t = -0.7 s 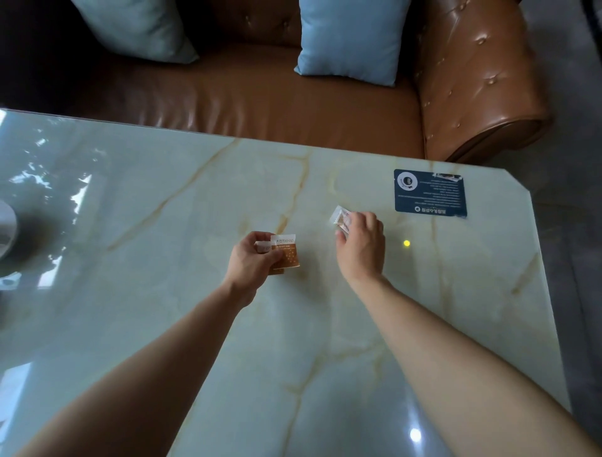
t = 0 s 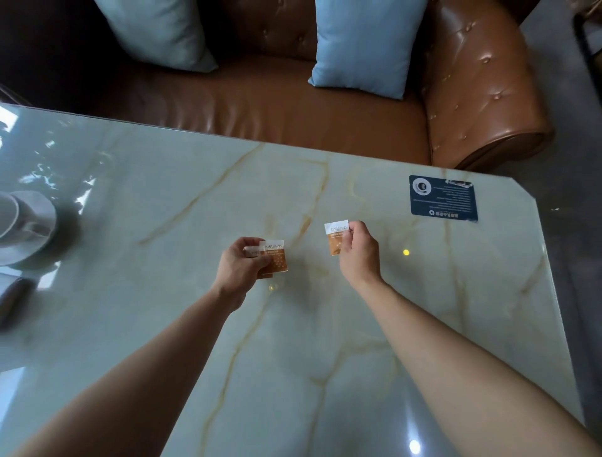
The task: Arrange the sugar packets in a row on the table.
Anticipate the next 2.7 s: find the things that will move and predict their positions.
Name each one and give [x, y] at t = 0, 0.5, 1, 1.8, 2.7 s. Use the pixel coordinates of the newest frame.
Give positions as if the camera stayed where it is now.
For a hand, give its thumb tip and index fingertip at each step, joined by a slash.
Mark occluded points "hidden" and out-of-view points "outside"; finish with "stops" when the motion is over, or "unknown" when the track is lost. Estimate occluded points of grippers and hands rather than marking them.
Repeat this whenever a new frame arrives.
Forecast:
brown and white sugar packet: [337, 237] [233, 234] [172, 200] [143, 193] [138, 194]
brown and white sugar packet: [276, 256] [182, 244] [126, 201] [124, 193] [115, 193]
brown and white sugar packet: [258, 261] [164, 247] [139, 222] [102, 187] [85, 186]
left hand: [266, 260]/[264, 247] [175, 246]/[170, 232] [117, 199]/[117, 185] [109, 192]/[100, 172] [104, 214]/[106, 186]
right hand: [350, 232]/[346, 233] [245, 225]/[246, 216] [181, 191]/[185, 183] [147, 196]/[154, 185] [138, 207]/[145, 192]

